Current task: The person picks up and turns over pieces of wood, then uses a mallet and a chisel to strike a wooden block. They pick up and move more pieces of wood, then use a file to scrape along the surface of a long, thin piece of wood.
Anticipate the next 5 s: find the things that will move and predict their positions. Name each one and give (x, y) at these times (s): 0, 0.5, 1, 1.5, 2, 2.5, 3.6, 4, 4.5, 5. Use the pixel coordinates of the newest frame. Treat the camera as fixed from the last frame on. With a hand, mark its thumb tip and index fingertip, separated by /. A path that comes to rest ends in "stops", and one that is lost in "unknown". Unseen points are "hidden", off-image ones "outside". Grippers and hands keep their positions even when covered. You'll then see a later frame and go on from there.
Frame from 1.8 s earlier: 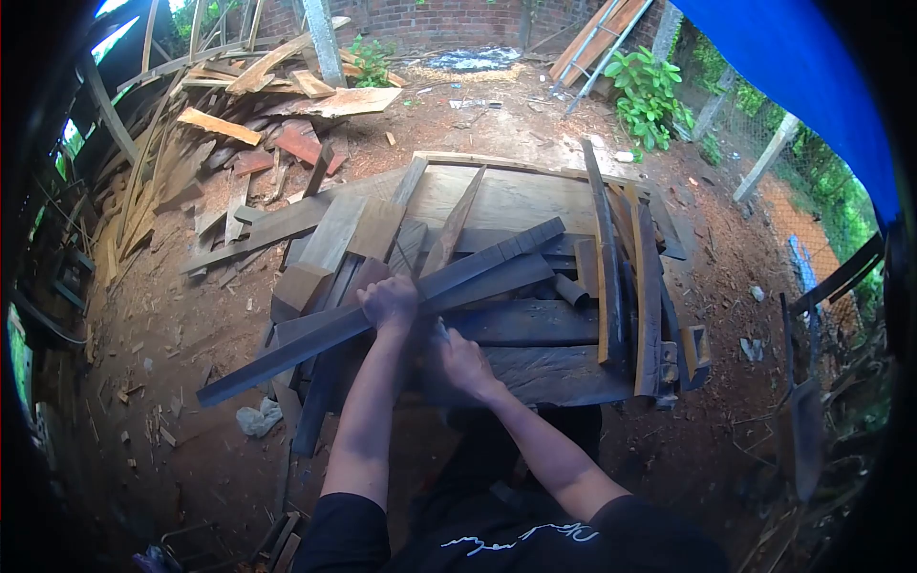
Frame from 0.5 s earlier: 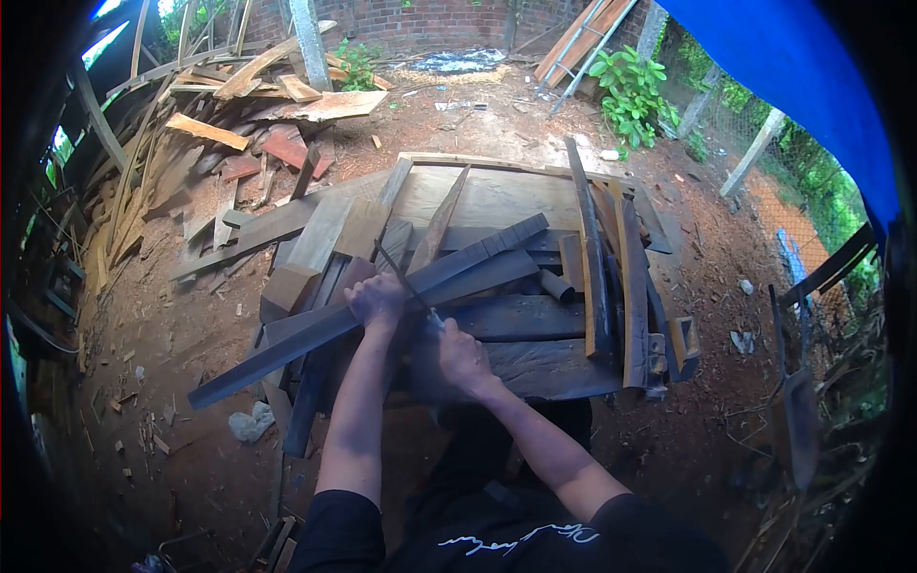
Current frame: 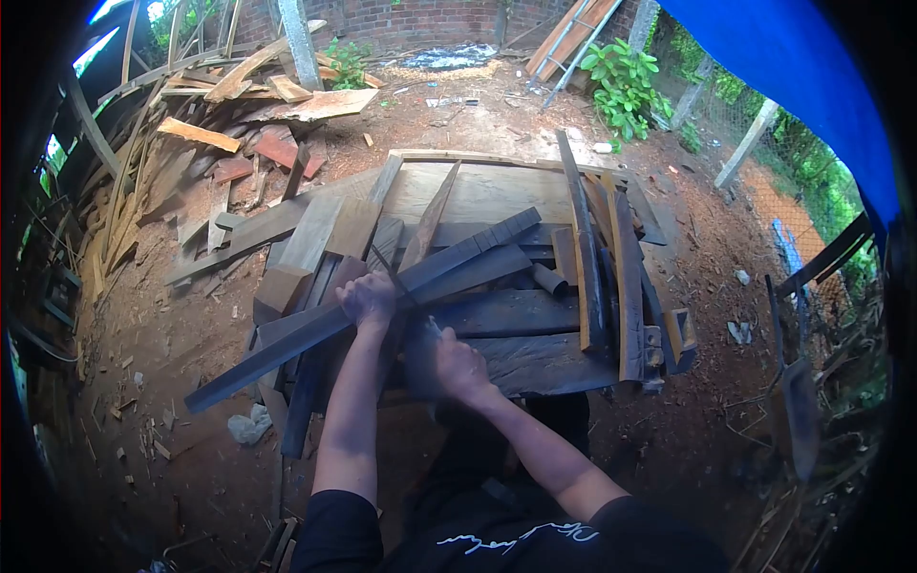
metal hand file: (410, 298) (403, 291) (404, 293) (400, 287) (396, 278) (413, 309) (414, 299) (412, 302) (403, 289) (403, 289)
right hand: (437, 343)/(446, 343) (429, 336)/(438, 337) (429, 341)/(438, 340) (422, 333)/(432, 333) (417, 326)/(427, 326) (434, 354)/(445, 355) (439, 347)/(449, 347) (435, 356)/(445, 355) (423, 330)/(432, 331) (423, 332)/(433, 333)

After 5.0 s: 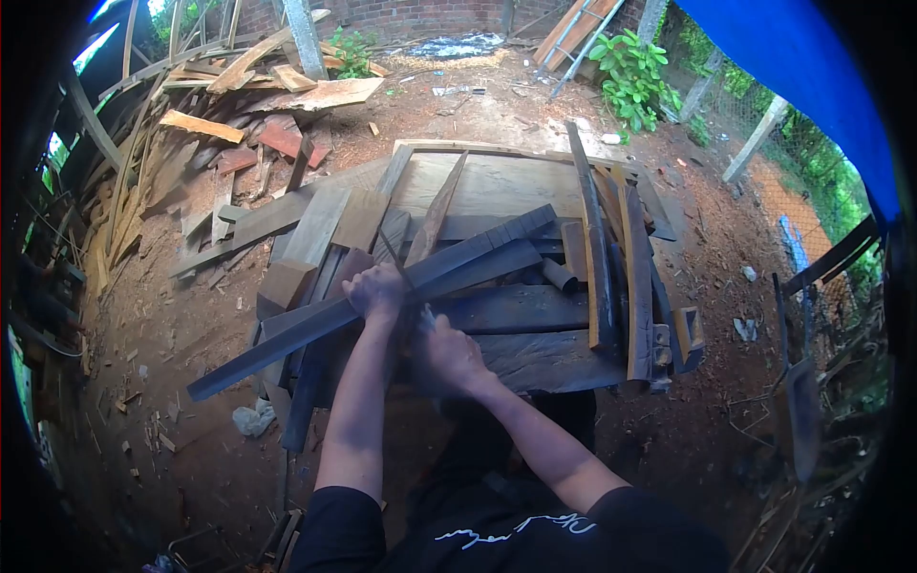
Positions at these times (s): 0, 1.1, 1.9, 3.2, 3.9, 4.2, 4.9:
metal hand file: (410, 285) (405, 276) (424, 306) (418, 296) (408, 279) (414, 292) (411, 287)
right hand: (430, 329)/(440, 329) (426, 322)/(435, 322) (448, 357)/(457, 355) (440, 343)/(449, 342) (432, 323)/(441, 322) (434, 342)/(444, 341) (431, 335)/(441, 334)

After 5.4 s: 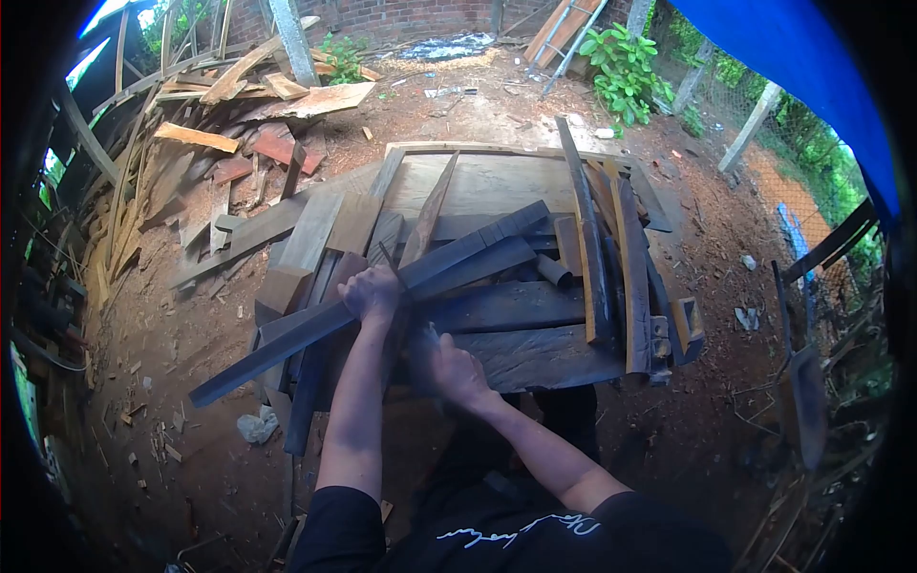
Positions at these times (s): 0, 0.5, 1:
metal hand file: (411, 298) (433, 293) (431, 303)
right hand: (435, 346)/(445, 346) (461, 343)/(471, 340) (454, 358)/(464, 357)

